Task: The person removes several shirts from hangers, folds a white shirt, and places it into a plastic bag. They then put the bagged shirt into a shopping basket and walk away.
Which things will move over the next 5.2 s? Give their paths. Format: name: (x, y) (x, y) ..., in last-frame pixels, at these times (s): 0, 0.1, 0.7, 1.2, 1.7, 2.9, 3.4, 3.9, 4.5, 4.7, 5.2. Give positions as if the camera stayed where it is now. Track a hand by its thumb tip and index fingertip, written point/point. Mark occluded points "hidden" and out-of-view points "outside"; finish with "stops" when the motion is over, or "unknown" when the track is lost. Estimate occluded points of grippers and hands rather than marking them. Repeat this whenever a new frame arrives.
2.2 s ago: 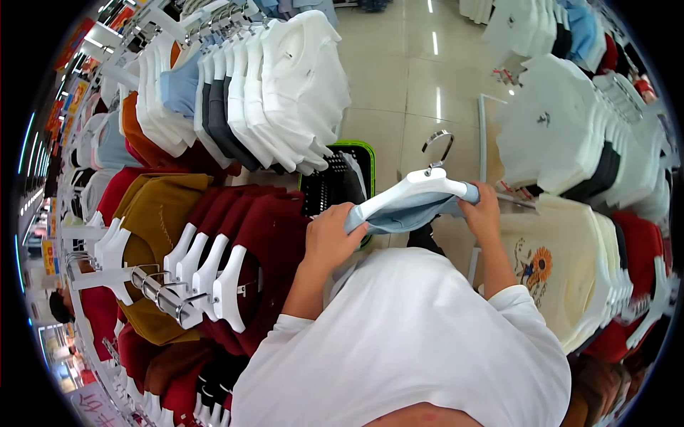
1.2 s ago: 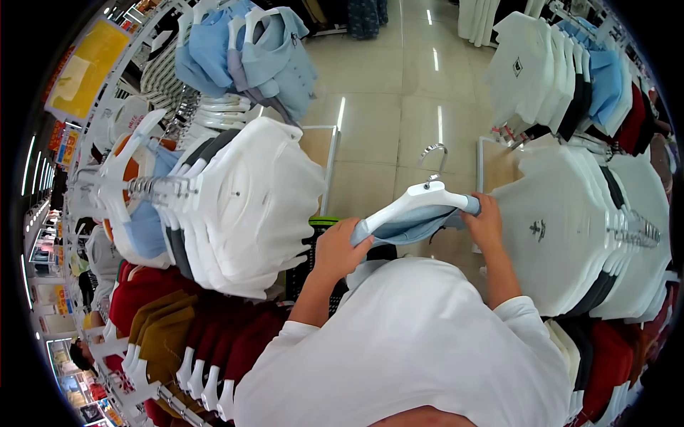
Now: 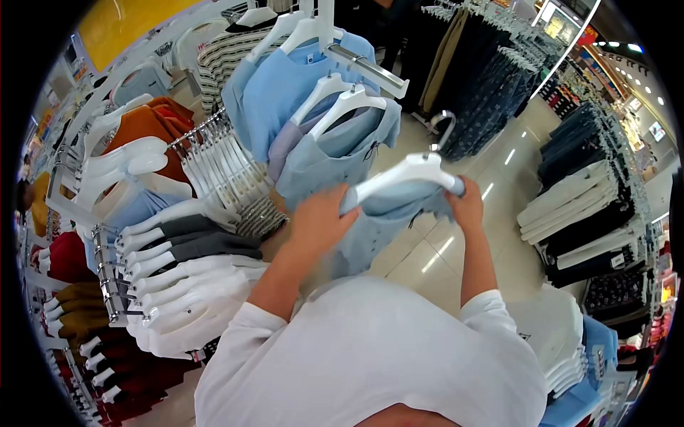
light blue top on a white hanger: (390, 213) (396, 194) (370, 171) (368, 176) (352, 184) stops
white short-sleeved shirt: (203, 323) (203, 323) (203, 323) (203, 323) (203, 323) (203, 325) (215, 323) (221, 324) (291, 338) (279, 353) (248, 366)
white plastic hanger: (176, 307) (176, 307) (176, 307) (176, 307) (176, 307) (175, 307) (178, 310) (171, 306) (166, 296) stops
left hand: (356, 211)/(344, 188) (362, 186)/(349, 166) (330, 176)/(316, 164) (327, 187)/(310, 172) (232, 298)/(210, 292) (205, 305)/(217, 299) (211, 308)/(227, 304) (204, 311)/(228, 297) (274, 358)/(257, 339) (283, 384)/(269, 355) (243, 382)/(236, 369)
right hand: (445, 195)/(457, 179) (448, 168)/(459, 153) (408, 145)/(416, 131) (409, 142)/(417, 127) (376, 222)/(375, 217) (270, 295)/(266, 291) (291, 280)/(286, 279) (272, 312)/(262, 313) (280, 343)/(276, 344) (271, 357)/(265, 357) (217, 370)/(227, 369)

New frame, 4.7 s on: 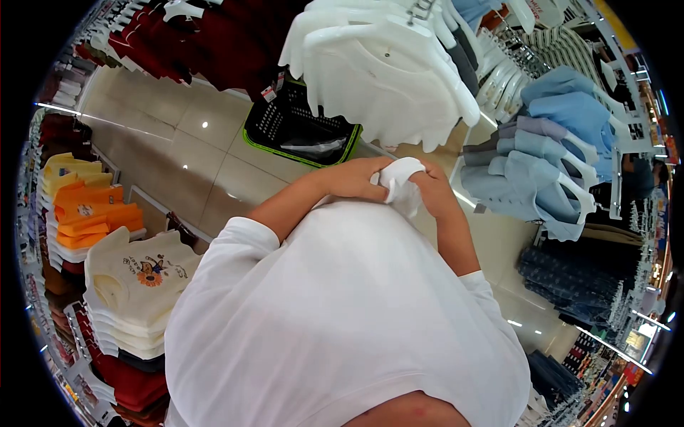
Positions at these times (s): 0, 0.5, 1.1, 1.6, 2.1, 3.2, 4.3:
white short-sleeved shirt: (401, 181) (376, 150) (396, 146) (332, 135) (275, 144) (377, 134) (450, 217)
left hand: (390, 201)/(399, 172) (343, 152)/(353, 138) (297, 97)/(303, 95) (327, 112)/(343, 111) (242, 86)/(269, 81) (369, 154)/(376, 136) (405, 218)/(442, 206)
right hand: (408, 176)/(397, 169) (413, 121)/(406, 131) (517, 146)/(505, 140) (383, 179)/(389, 141) (327, 149)/(331, 112) (383, 123)/(372, 135) (492, 250)/(489, 220)

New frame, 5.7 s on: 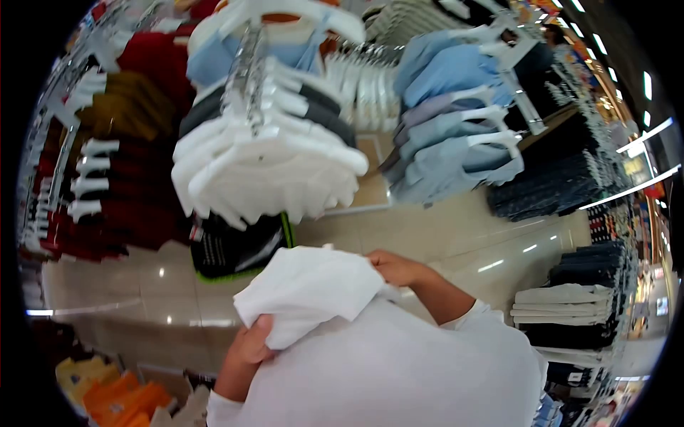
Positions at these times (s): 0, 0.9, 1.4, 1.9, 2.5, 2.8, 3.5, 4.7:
white short-sleeved shirt: (308, 290) (265, 292) (239, 301) (230, 297) (249, 282) (262, 284) (263, 296) (308, 315)
left hand: (266, 317)/(285, 295) (238, 324)/(240, 302) (223, 334)/(220, 320) (218, 321)/(208, 281) (220, 289)/(229, 274) (234, 290)/(239, 281) (241, 303)/(246, 298) (309, 320)/(313, 320)
right hand: (359, 278)/(344, 274) (308, 295)/(295, 266) (284, 315)/(274, 301) (257, 298)/(252, 296) (272, 250)/(258, 253) (279, 270)/(272, 271) (281, 294)/(275, 281) (310, 312)/(297, 301)

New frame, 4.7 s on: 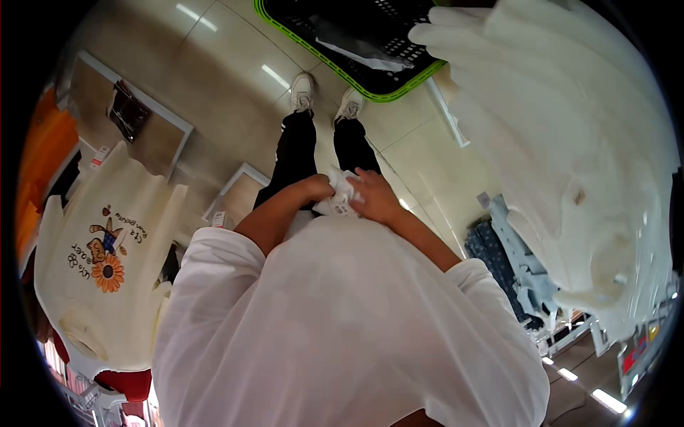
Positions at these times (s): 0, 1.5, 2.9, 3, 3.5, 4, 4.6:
white short-sleeved shirt: (340, 194) (389, 156) (364, 126) (354, 93) (443, 117) (442, 145) (381, 143)
translucent plastic bag: (363, 51) (317, 71) hidden hidden outside outside (377, 87)
left hand: (332, 195)/(331, 191) (194, 107)/(211, 77) outside outside outside (386, 414)/outside (478, 391)/(506, 389)
right hand: (351, 207)/(349, 174) (396, 178)/(390, 160) (505, 401)/(491, 400) (511, 395)/(498, 388) (559, 351)/(561, 334) (521, 364)/(516, 354) (494, 377)/(488, 364)

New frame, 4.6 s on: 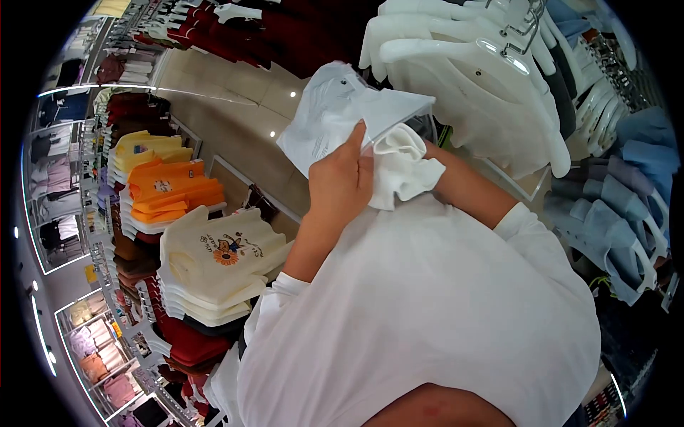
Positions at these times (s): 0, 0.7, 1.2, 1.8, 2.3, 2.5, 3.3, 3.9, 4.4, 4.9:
white short-sleeved shirt: (390, 160) (372, 171) (400, 139) (313, 181) stops
translucent plastic bag: (342, 115) (373, 167) (399, 133) (311, 182) stops
black shopping basket with green rim and handle: (378, 115) (378, 115) (378, 115) (378, 115) (383, 124) (384, 128) (342, 148) (330, 150) (281, 155) (265, 171)
left hand: (368, 154)/(360, 127) (348, 150)/(347, 143) (374, 111)/(372, 106) (382, 180)/(380, 179) (386, 156)/(388, 150) (383, 155)/(383, 152) (336, 182)/(337, 175) (332, 185)/(331, 176) (320, 166)/(318, 171) (226, 176)/(230, 180)
right hand: (367, 138)/(355, 131) (390, 166)/(386, 170) (454, 190)/(453, 196) (444, 225)/(448, 224) (433, 223)/(439, 221) (434, 219)/(440, 217) (399, 144)/(406, 142) (381, 132)/(388, 131) (297, 120)/(303, 123) (388, 162)/(390, 159)

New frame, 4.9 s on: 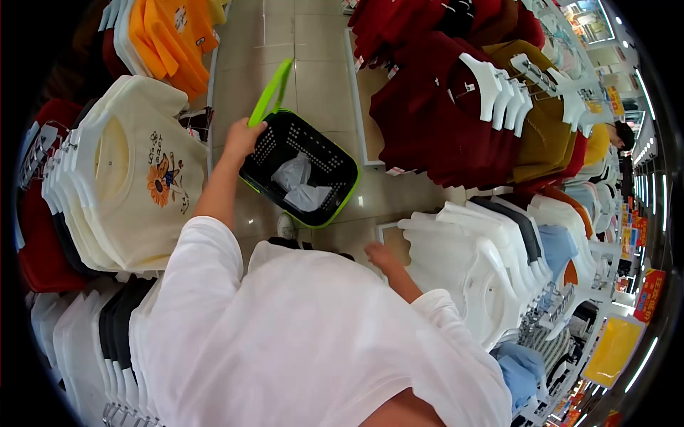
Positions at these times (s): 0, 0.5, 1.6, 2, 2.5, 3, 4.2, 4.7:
black shopping basket with green rim and handle: (299, 169) (291, 200) (349, 268) (332, 265) (295, 248) (288, 228) (368, 109) (341, 57)
left hand: (266, 122)/(260, 129) (253, 168)/(250, 174) (263, 290)/(255, 268) (265, 300)/(254, 293) (265, 276)/(253, 269) (258, 265)/(253, 256) (276, 190)/(269, 183) (277, 178)/(270, 173)
right hand: (364, 251)/(365, 248) (378, 272)/(378, 269) (346, 277)/(345, 268) (345, 280)/(346, 272) (338, 264)/(345, 260) (331, 267)/(340, 262) (343, 188)/(345, 181) (339, 169)/(340, 164)

